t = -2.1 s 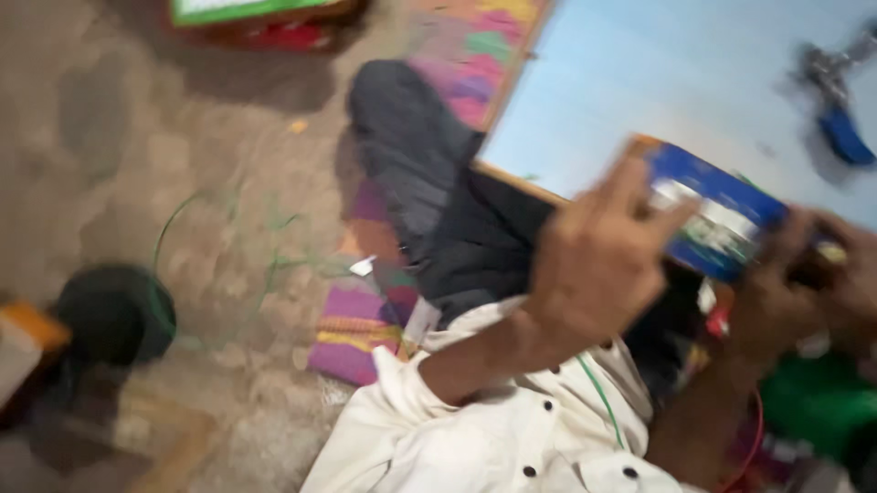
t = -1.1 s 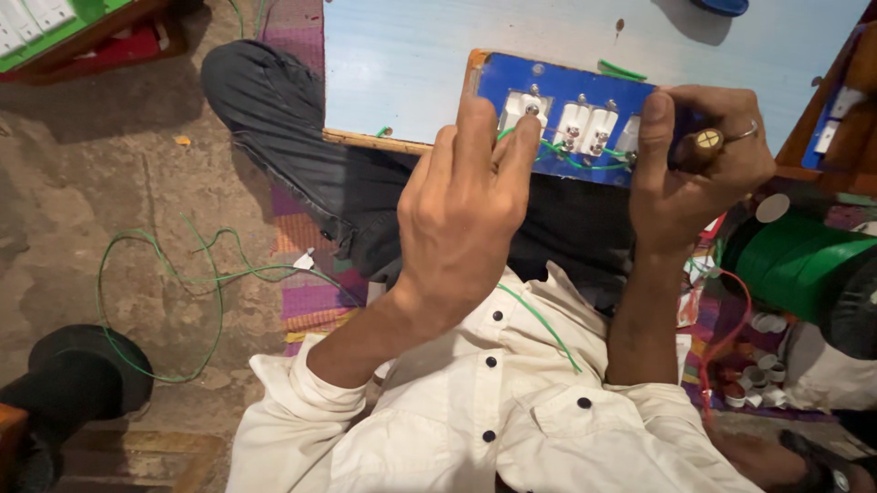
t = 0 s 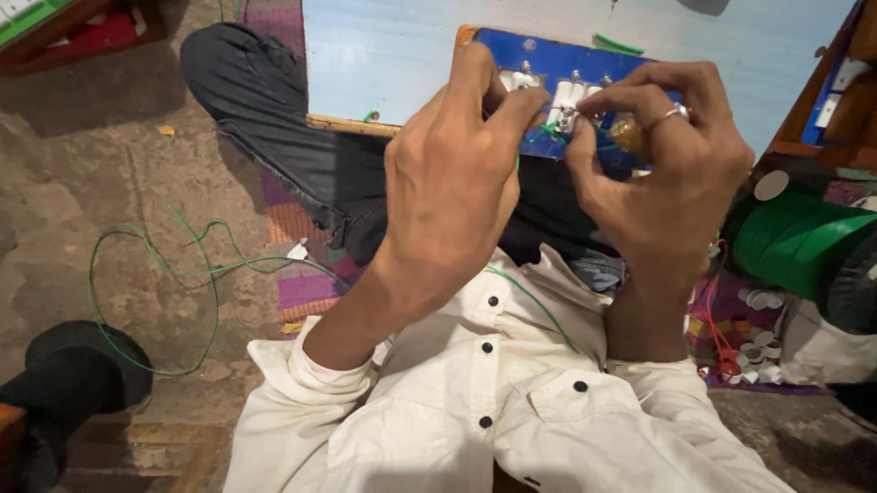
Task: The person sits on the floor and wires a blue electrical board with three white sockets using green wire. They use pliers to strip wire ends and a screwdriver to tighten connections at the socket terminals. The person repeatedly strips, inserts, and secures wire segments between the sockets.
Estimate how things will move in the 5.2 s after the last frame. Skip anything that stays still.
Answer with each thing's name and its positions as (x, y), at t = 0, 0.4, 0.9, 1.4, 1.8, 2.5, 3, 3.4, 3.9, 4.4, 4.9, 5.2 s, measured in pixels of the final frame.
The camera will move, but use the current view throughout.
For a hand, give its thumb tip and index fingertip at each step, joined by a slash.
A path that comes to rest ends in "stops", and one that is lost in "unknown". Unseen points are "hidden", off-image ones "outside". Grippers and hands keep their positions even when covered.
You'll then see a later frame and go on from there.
blue socket panel: (565, 99) (569, 100) (586, 103) (587, 97) stops
amber-handled screwdriver: (626, 133) (618, 144) (731, 159) (705, 137) (702, 123) (682, 123) (674, 139) (690, 135) (670, 112) (657, 127) (637, 124) (641, 115)
left hand: (514, 127)/(536, 91) (519, 132)/(537, 101) (547, 145)/(582, 98) (606, 127)/(603, 107) (604, 120)/(606, 95) (601, 119)/(605, 90) (602, 122)/(609, 90) (591, 113)/(586, 89) (583, 108)/(575, 91) (579, 118)/(587, 81) stops
right hand: (594, 128)/(599, 111) (599, 131)/(605, 108) (698, 164)/(782, 143) (681, 145)/(745, 135) (711, 115)/(738, 91) (649, 137)/(714, 113) (670, 133)/(695, 97) (660, 117)/(752, 94) (682, 80)/(735, 44) (625, 135)/(670, 91) (609, 124)/(663, 88) (630, 134)/(629, 95)

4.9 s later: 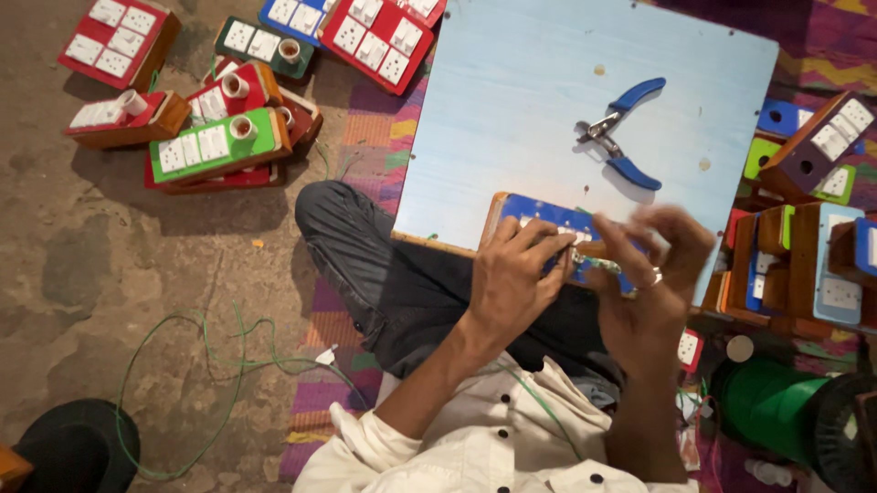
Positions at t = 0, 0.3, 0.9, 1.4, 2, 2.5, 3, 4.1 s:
blue socket panel: (569, 244) (572, 243) (572, 245) (571, 244) (564, 242) (569, 240) (486, 298) (561, 297)
amber-handled screwdriver: (600, 249) (602, 245) (609, 259) (607, 254) (564, 204) stops
short green wire: hidden hidden hidden hidden (519, 284) (581, 235) (543, 297) (585, 413)
left hand: (567, 256)/(571, 236) (570, 258)/(574, 235) (570, 260)/(576, 238) (568, 258)/(573, 237) (537, 283)/(520, 245) (527, 291)/(470, 224) (467, 283)/(506, 268) (556, 288)/(535, 212)
right hand: (587, 258)/(614, 236) (601, 265)/(595, 238) (604, 260)/(615, 241) (611, 266)/(625, 241) (591, 191)/(604, 169) (539, 263)/(571, 245) (573, 344)/(601, 340) (599, 410)/(661, 351)

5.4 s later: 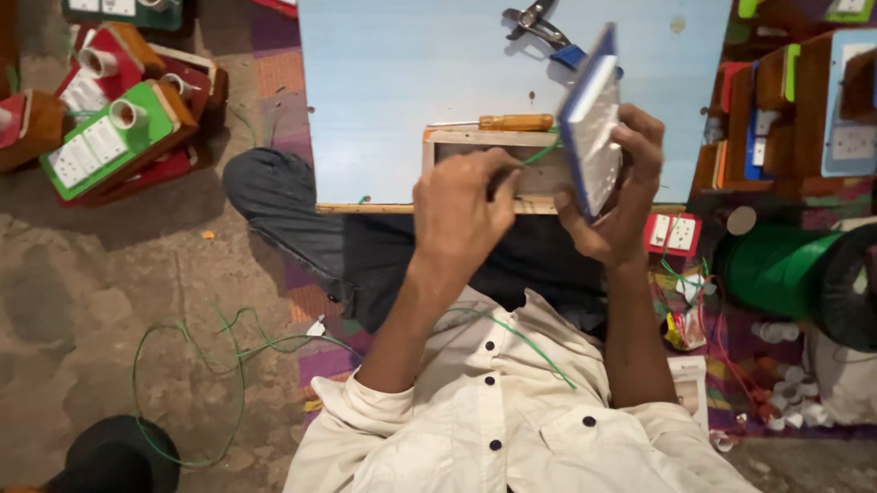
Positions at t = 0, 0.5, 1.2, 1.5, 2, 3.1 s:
blue socket panel: (592, 123) (592, 120) (576, 140) (580, 141) (541, 151) (272, 260)
wooden box: (507, 170) (507, 170) (507, 170) (507, 170) (496, 171) (294, 250)
blue-handled pliers: (545, 27) (545, 27) hidden hidden hidden (521, 128)
short green wire: (537, 156) (543, 158) (526, 169) (532, 169) hidden (296, 309)
left hand: (510, 175)/(511, 168) (506, 194)/(526, 165) (504, 193)/(520, 167) (512, 187)/(521, 171) (515, 229)/(496, 221) (224, 261)/(254, 233)
right hand: (558, 190)/(611, 132) (563, 186)/(620, 123) (557, 198)/(610, 136) (559, 198)/(608, 134) (535, 216)/(553, 151) (487, 245)/(506, 184)

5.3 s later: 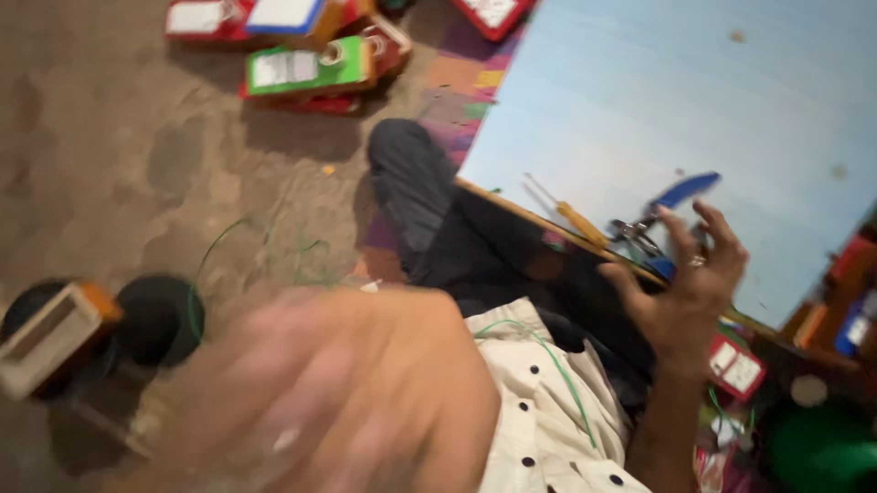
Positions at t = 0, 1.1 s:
light blue low table: (692, 144) outside
left hand: (499, 371)/(447, 322) (402, 253)/(378, 231)
right hand: (602, 266)/(660, 219) (771, 48)/outside

